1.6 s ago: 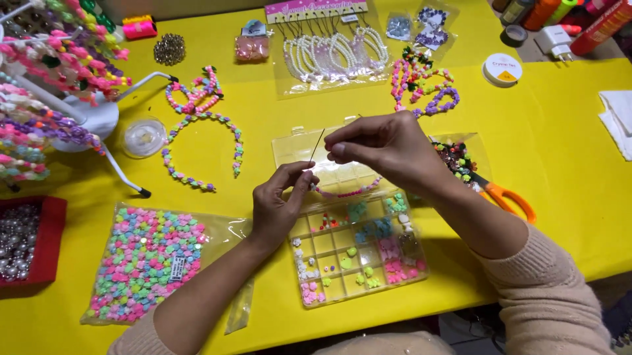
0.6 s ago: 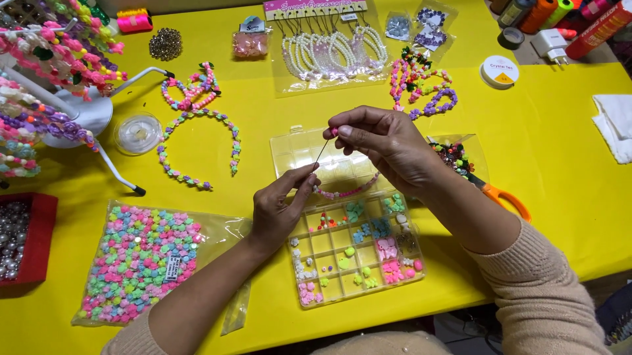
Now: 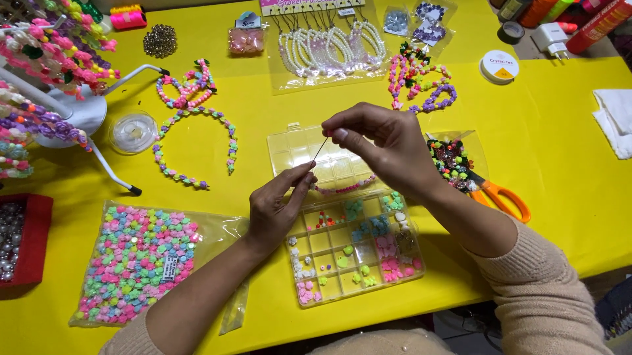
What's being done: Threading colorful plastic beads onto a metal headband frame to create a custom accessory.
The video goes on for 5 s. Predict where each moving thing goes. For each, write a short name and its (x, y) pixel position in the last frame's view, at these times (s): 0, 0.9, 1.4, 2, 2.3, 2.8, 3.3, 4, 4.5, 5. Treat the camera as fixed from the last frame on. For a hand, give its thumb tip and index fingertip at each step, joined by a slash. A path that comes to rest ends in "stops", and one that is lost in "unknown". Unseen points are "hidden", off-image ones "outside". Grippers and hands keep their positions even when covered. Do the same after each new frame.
hot pink plastic bead: (327, 133) (311, 157) (305, 166) stops
left hand: (310, 179)/(316, 161) (311, 172)/(318, 169) (300, 162)/(304, 155) (303, 163)/(307, 159) stops
right hand: (334, 136)/(324, 126) (334, 143)/(319, 134) (471, 126)/(456, 123) (464, 145)/(453, 138) (434, 174)/(435, 168) (433, 176)/(433, 169) (447, 185)/(435, 181) (381, 237)/(371, 228) (380, 216)/(373, 214) (449, 150)/(443, 146)

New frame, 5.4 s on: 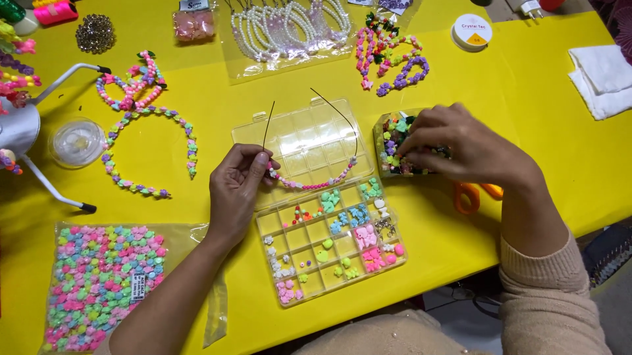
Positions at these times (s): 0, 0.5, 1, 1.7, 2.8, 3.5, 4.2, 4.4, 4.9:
hot pink plastic bead: hidden hidden hidden hidden (329, 89) (329, 92) (328, 97) (328, 102) (331, 96)
right hand: (410, 164)/(402, 157) (417, 163)/(410, 154) (413, 157)/(390, 144) (392, 164)/(390, 158) (333, 88)/(322, 79) (335, 91)/(323, 82) (332, 94)/(319, 87) (328, 100)/(316, 93) (335, 92)/(323, 87)

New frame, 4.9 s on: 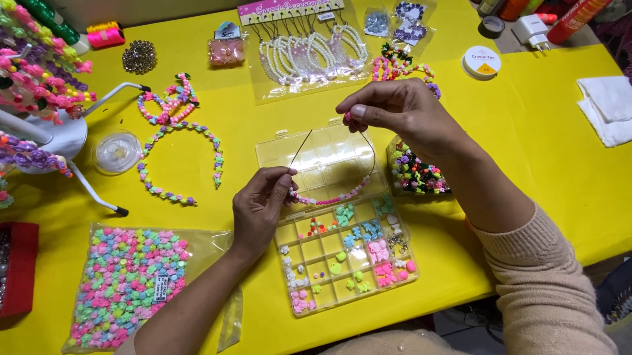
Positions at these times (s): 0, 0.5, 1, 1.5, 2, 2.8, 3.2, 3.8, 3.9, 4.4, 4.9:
right hand: (353, 114)/(342, 109) (351, 118)/(340, 112) (351, 122)/(339, 117) (363, 123)/(350, 121) (371, 116)/(358, 115) (374, 131)/(359, 129) (361, 130)/(346, 126) (354, 121)/(342, 117) (354, 122)/(342, 115) (357, 107)/(349, 95) (356, 109)/(349, 98)

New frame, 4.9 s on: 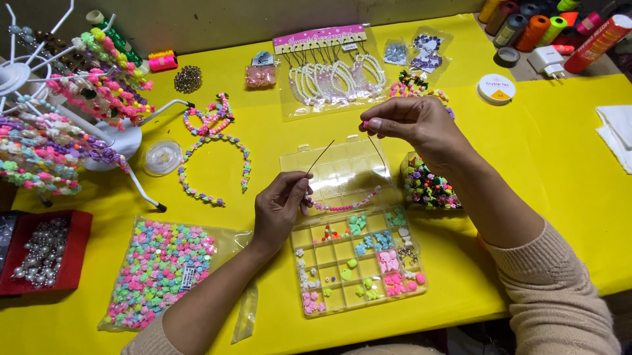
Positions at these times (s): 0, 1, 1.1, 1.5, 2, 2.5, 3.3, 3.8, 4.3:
thin metal headband frame with pink and pastel beads: (343, 208) (342, 209) (342, 209) (343, 209) (344, 208) (343, 209) (343, 209) (342, 207) (337, 176)
hot pink plastic bead: (364, 125) (365, 131) (365, 132) (364, 135) (363, 137) (366, 133) (367, 135) (376, 191) (372, 163)
right hand: (371, 126)/(364, 116) (370, 129)/(364, 122) (370, 130)/(364, 123) (368, 135)/(362, 125) (365, 138)/(360, 129) (370, 130)/(362, 125) (370, 131)/(363, 127) (376, 150)/(367, 141) (380, 157)/(371, 160)

